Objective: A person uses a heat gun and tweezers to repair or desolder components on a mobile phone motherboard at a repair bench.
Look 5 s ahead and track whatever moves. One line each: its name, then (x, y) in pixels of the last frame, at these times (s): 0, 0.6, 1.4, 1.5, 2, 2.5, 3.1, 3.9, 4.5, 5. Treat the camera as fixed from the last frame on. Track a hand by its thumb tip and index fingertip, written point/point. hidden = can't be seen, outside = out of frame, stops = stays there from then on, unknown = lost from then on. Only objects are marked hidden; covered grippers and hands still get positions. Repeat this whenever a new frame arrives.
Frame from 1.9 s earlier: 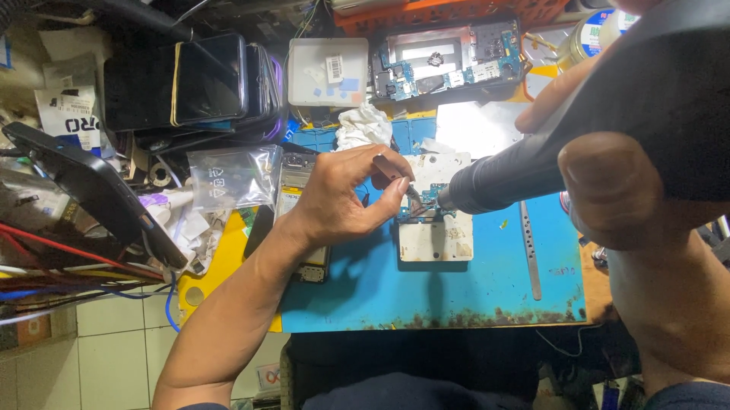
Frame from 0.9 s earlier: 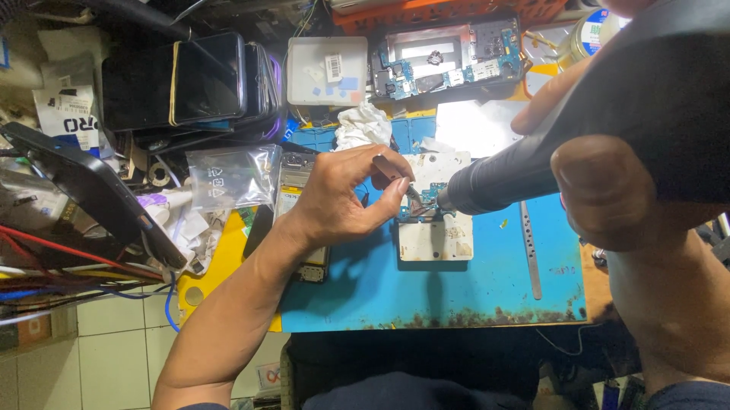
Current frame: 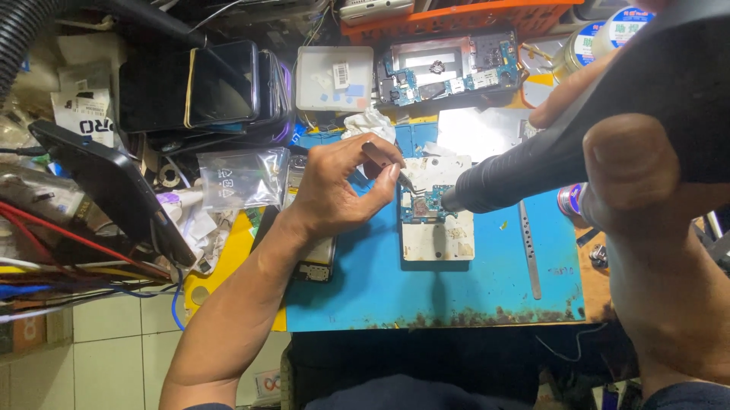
metal tweezers: (394, 171) (394, 169) (402, 180) stops
left hand: (395, 170)/(397, 167) (397, 171)/(399, 166) (404, 183)/(406, 177) stops
right hand: (599, 118)/(564, 129) (584, 114)/(564, 95) (567, 142)/(562, 118) (565, 142)/(558, 113) (579, 118)/(559, 111) (580, 116)/(540, 123) (582, 118)/(572, 89) (575, 118)/(547, 120) (585, 113)/(546, 113) (587, 115)/(543, 115)

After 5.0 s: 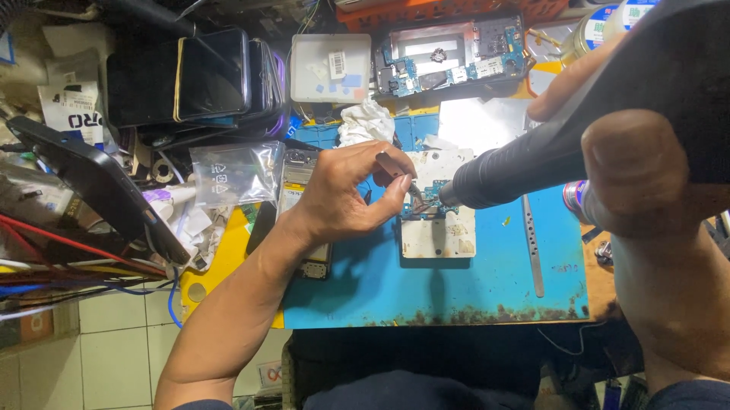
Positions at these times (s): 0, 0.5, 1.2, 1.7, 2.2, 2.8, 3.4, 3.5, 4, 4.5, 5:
black heat gun: (610, 126) (607, 128) (626, 134) (681, 187) outside outside hidden hidden hidden hidden hidden
metal tweezers: (401, 178) (403, 179) (381, 155) (374, 150) (377, 157) (373, 147) (381, 149) (385, 150) (441, 193) (525, 75) (525, 127)
left hand: (404, 182)/(408, 176) (407, 183)/(409, 177) (383, 155)/(388, 152) (378, 148)/(380, 149) (389, 154)/(392, 151) (369, 150)/(370, 142) (376, 158)/(378, 149) (375, 158)/(374, 149) (430, 207)/(430, 196) (381, 179)/(375, 148) (416, 199)/(412, 159)
right hand: (598, 109)/(549, 108) (587, 112)/(560, 108) (595, 114)/(598, 42) outside/(728, 104) outside outside outside outside (454, 211)/(467, 170) (518, 79)/(508, 55) (510, 123)/(505, 100)

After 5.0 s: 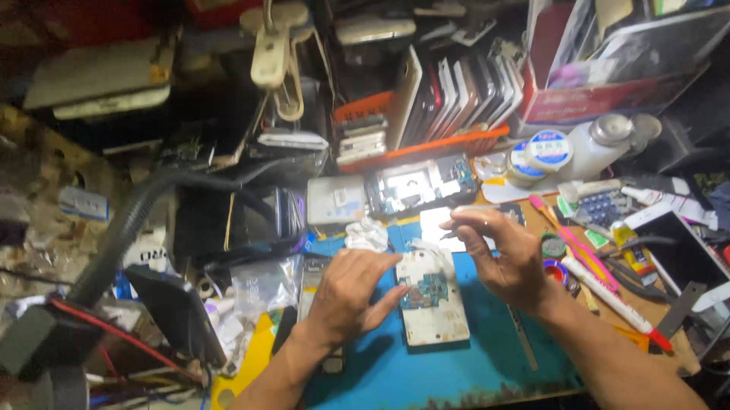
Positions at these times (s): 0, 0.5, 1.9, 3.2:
metal tweezers: (470, 231) (474, 249) (478, 266) (485, 265)
left hand: (406, 289)/(399, 259) (409, 314)/(401, 265) (397, 300)/(391, 271) (399, 307)/(398, 275)
right hand: (460, 229)/(453, 215) (451, 245)/(456, 229) (481, 269)/(496, 250) (494, 266)/(507, 252)

